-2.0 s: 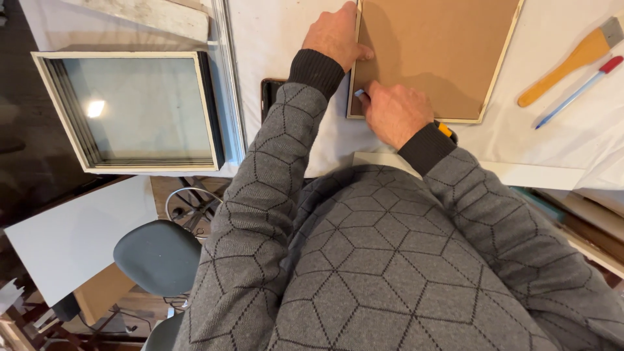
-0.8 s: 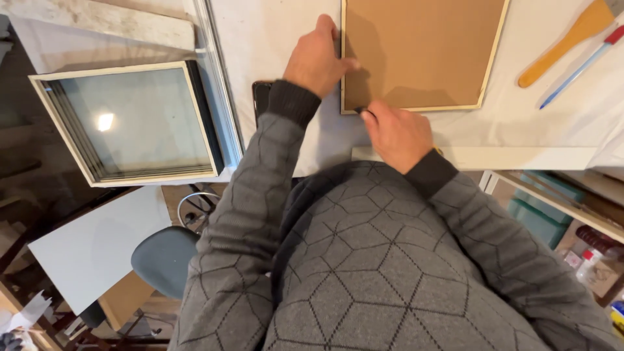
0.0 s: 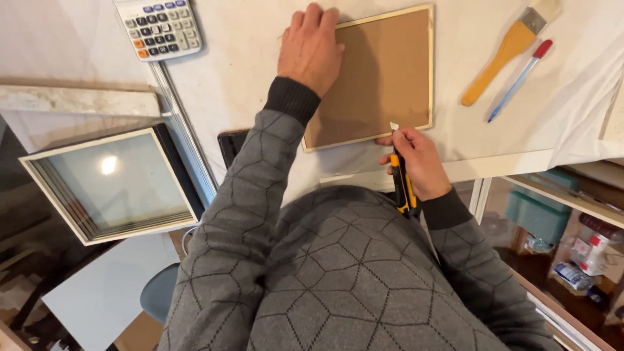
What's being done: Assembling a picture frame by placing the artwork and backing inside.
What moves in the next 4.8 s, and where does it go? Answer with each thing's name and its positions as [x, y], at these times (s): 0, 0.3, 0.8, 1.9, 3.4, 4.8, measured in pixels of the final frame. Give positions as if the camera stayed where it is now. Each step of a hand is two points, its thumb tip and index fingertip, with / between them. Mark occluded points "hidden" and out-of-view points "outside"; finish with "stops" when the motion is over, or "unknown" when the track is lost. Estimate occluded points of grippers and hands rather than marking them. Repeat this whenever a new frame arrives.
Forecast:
wooden picture frame with brown backing: [371, 78] [352, 48] [358, 38] [358, 31] stops
orange and black utility knife: [401, 174] [418, 105] [426, 59] [384, 10] [355, 34] [356, 43]
left hand: [337, 49]/[332, 20] [295, 76]/[282, 50] [325, 109]/[309, 70] [345, 135]/[349, 98] [305, 18]/[284, 12] outside
right hand: [398, 132]/[390, 141] [410, 62]/[407, 73] [390, 35]/[395, 42] [319, 12]/[332, 12] [317, 16]/[330, 19] [326, 14]/[339, 23]

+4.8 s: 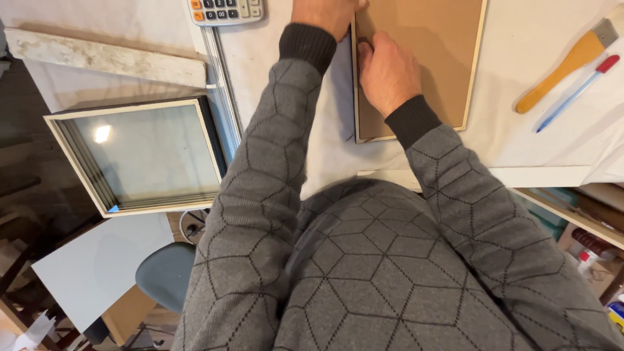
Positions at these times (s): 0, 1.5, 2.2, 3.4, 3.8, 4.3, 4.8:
wooden picture frame with brown backing: [417, 59] [417, 59] [417, 59] [417, 59] [417, 59] [417, 59] [418, 76]
orange and black utility knife: [392, 76] [427, 114] [423, 109] [394, 123] [392, 128] [438, 188] [444, 185]
left hand: [363, 2]/[351, 8] [371, 71]/[346, 62] [367, 70]/[350, 68] [370, 58]/[353, 60] [370, 57]/[351, 62] [325, 75]/[328, 56] unknown
right hand: [364, 48]/[376, 56] [370, 103]/[383, 103] [365, 99]/[379, 99] [366, 102]/[378, 110] [365, 107]/[377, 114] [420, 148]/[417, 160] [443, 138]/[430, 150]

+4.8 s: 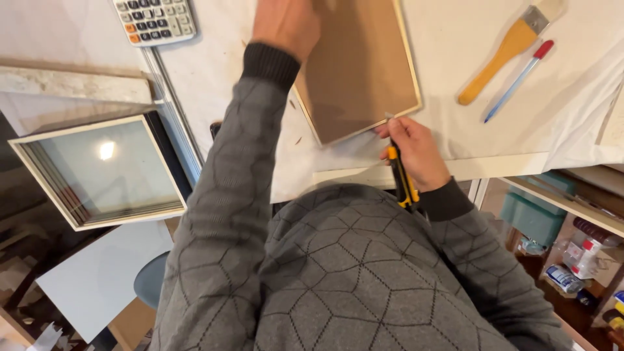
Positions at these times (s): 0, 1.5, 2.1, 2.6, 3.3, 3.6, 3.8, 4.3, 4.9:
wooden picture frame with brown backing: [349, 57] [333, 8] [278, 2] stops
orange and black utility knife: [399, 168] [410, 55] outside outside outside outside outside [330, 17] [320, 26]
right hand: [394, 120]/[384, 133] [368, 36]/[383, 44] outside outside outside outside outside outside outside/[297, 9]

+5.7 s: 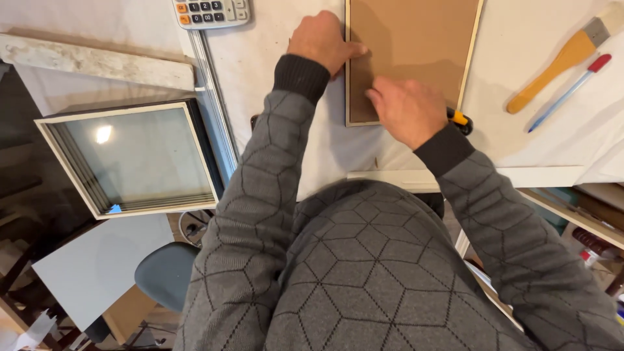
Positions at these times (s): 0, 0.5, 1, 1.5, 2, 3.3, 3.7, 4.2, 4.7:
orange and black utility knife: [427, 111] [424, 89] [415, 96] [404, 105] [401, 126] [559, 123] [571, 139] stops
left hand: [364, 42]/[340, 55] [365, 45]/[341, 50] [360, 41]/[340, 50] [353, 34]/[339, 37] [355, 38]/[335, 48] outside [289, 11]/outside [375, 134]/[383, 118] [383, 113]/[392, 103]
right hand: [370, 92]/[383, 95] [362, 76]/[375, 74] [360, 77]/[374, 79] [354, 80]/[369, 84] [357, 99]/[370, 101] [545, 102]/[556, 92] [460, 112]/[466, 101] [470, 112]/[478, 111] [501, 122]/[511, 122]

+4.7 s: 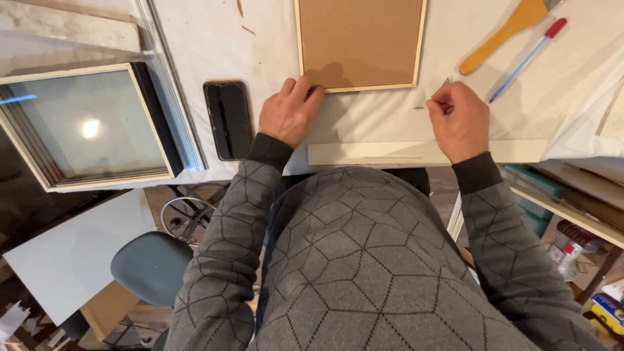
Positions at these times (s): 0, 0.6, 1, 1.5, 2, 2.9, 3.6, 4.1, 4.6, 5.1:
wooden picture frame with brown backing: [359, 21] [359, 21] [359, 21] [359, 21] [359, 21] [359, 21] [359, 3] [361, 21] [368, 4] [368, 4]
orange and black utility knife: [458, 112] [458, 112] [458, 112] [458, 112] [458, 112] [515, 109] [533, 98] stops
left hand: [311, 103]/[318, 92] [319, 79]/[315, 78] [285, 85]/[281, 79] [288, 120]/[301, 118] [221, 46]/[236, 49] [234, 73]/[216, 54] [293, 56]/[292, 30] [298, 80]/[296, 54] [292, 79]/[285, 58] [204, 61]/[185, 44]
right hand: [426, 105]/[435, 104] [415, 100]/[423, 100] [340, 127]/[344, 125] [317, 128]/[318, 123] [391, 106]/[386, 100] [506, 111]/[526, 102] [414, 47]/[417, 20] [424, 58]/[433, 32] outside outside

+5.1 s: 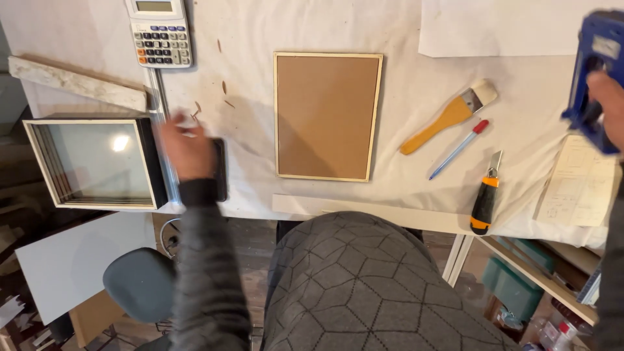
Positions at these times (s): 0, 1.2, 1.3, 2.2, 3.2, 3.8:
blue staple gun: [599, 80] [494, 174] [480, 171] [328, 81] [311, 68] [347, 102]
worn white wooden plank: [78, 85] [242, 61] [272, 54] [277, 77] [276, 82] [269, 78]
left hand: [197, 125]/[182, 112] [266, 88]/[225, 56] [283, 105]/[262, 73] [301, 98]/[270, 66] [299, 94]/[267, 59] [284, 95]/[261, 73]
right hand: [594, 85]/[583, 92] [488, 178]/[489, 170] [471, 178]/[477, 166] [332, 98]/[342, 82] [321, 89]/[342, 72] [350, 121]/[360, 97]

